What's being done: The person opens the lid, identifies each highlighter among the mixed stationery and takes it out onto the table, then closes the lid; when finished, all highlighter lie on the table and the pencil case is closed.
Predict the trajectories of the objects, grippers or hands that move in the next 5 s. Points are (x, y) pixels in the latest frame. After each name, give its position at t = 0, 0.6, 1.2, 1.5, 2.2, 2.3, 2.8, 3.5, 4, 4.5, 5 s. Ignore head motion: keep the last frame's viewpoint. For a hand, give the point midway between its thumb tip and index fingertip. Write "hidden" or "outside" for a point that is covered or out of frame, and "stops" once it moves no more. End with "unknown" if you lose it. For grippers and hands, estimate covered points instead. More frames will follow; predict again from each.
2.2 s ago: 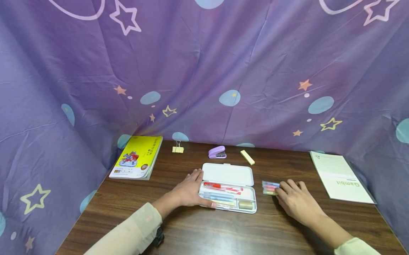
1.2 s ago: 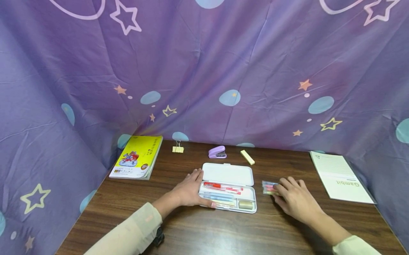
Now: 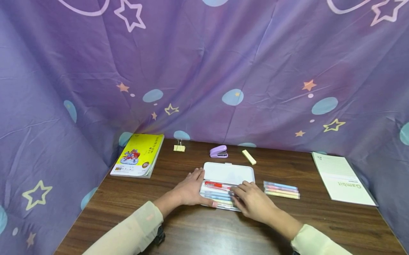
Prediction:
blue highlighter: (219, 196) (219, 196) (215, 196) (215, 196) (213, 195) (213, 195) (213, 193) (213, 191) (220, 191) (244, 189) (268, 191)
right hand: (237, 192) (235, 193) (225, 194) (228, 194) (223, 192) (223, 192) (221, 191) (222, 190) (233, 187) (255, 186) (274, 190)

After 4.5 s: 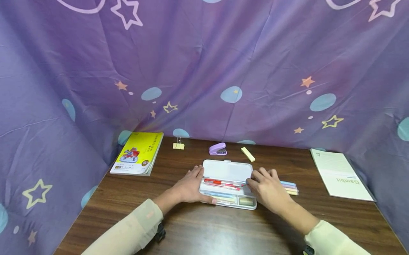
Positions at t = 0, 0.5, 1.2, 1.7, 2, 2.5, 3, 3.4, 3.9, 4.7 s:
blue highlighter: (242, 186) (265, 188) (276, 194) stops
right hand: (254, 183) (273, 187) (282, 194) (282, 193) (281, 192) (259, 190) (237, 197) (232, 197) stops

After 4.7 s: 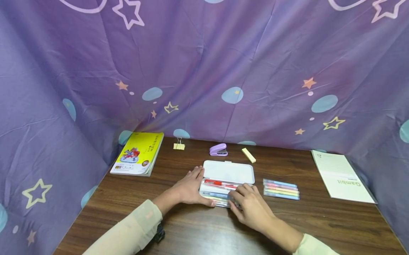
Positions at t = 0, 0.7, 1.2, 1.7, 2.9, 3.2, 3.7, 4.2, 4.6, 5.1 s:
blue highlighter: (218, 196) (213, 195) (210, 194) (215, 190) (266, 194) (272, 197) (275, 199) (276, 199) (280, 200) (280, 200)
right hand: (234, 198) (224, 196) (221, 196) (227, 191) (273, 194) (280, 197) (281, 198) (282, 198) (282, 197) (271, 195)

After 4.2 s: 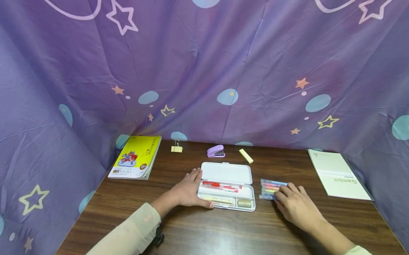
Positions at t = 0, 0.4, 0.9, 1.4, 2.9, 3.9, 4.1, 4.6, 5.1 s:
pale yellow highlighter: (217, 200) (217, 200) (217, 200) (217, 200) (217, 197) (243, 191) (253, 192) (273, 199) (276, 203)
right hand: (280, 198) (280, 197) (268, 195) (240, 196) (230, 196) (260, 192) (267, 192) (286, 200) (289, 203)

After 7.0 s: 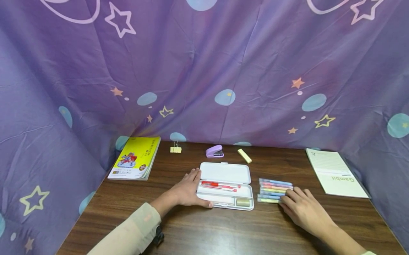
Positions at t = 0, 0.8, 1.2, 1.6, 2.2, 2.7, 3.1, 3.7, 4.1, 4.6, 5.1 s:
pale pink highlighter: (219, 203) (219, 203) (219, 203) (219, 203) (219, 203) (215, 203) (214, 203) (212, 202) (211, 201) (214, 198) (227, 191)
right hand: (285, 201) (280, 200) (263, 197) (242, 199) (225, 203) (225, 202) (224, 202) (218, 200) (218, 199) (225, 195) (238, 192)

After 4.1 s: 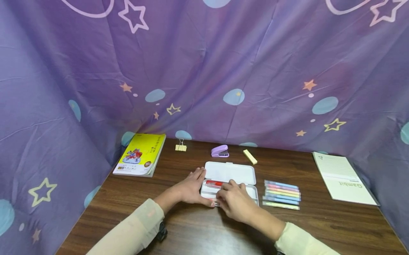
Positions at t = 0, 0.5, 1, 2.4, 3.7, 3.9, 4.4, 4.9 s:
pale pink highlighter: (217, 201) (219, 198) (233, 192) (273, 207) stops
right hand: (223, 199) (230, 196) (243, 193) (284, 209) (281, 205) (273, 197) (252, 174) (246, 171)

